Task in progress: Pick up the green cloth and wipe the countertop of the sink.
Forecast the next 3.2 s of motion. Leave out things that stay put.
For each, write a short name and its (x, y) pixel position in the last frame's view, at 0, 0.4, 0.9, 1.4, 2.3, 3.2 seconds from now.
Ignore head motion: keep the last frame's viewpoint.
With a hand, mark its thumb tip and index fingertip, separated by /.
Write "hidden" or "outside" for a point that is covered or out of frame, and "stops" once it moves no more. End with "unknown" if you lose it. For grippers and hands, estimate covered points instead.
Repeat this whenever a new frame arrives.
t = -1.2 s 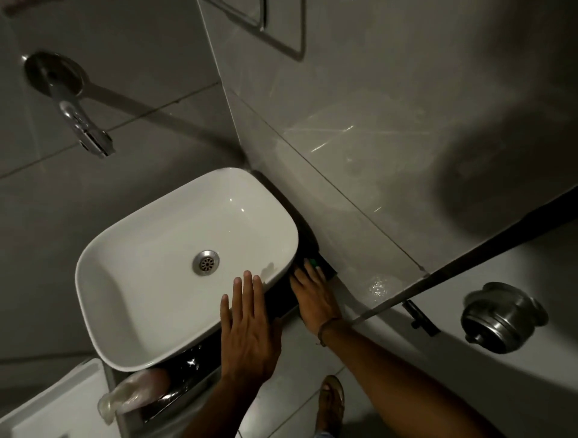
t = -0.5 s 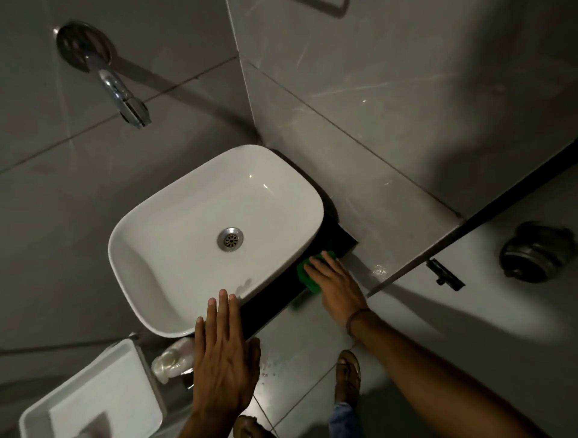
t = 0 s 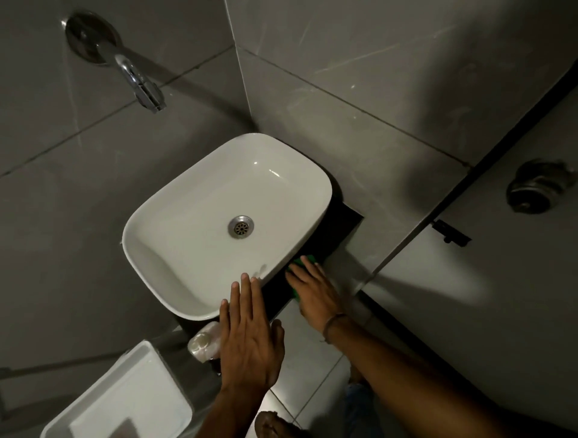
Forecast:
green cloth: (301, 273) (298, 277) (311, 254) (331, 232) (338, 226) outside
left hand: (275, 321)/(253, 280) (271, 330)/(248, 286) (296, 294)/(270, 255) (324, 258)/(293, 230) (330, 273)/(303, 236) outside
right hand: (306, 292)/(289, 273) (302, 307)/(283, 286) (306, 284)/(291, 265) (330, 266)/(313, 244) (342, 255)/(322, 241) outside/(133, 434)

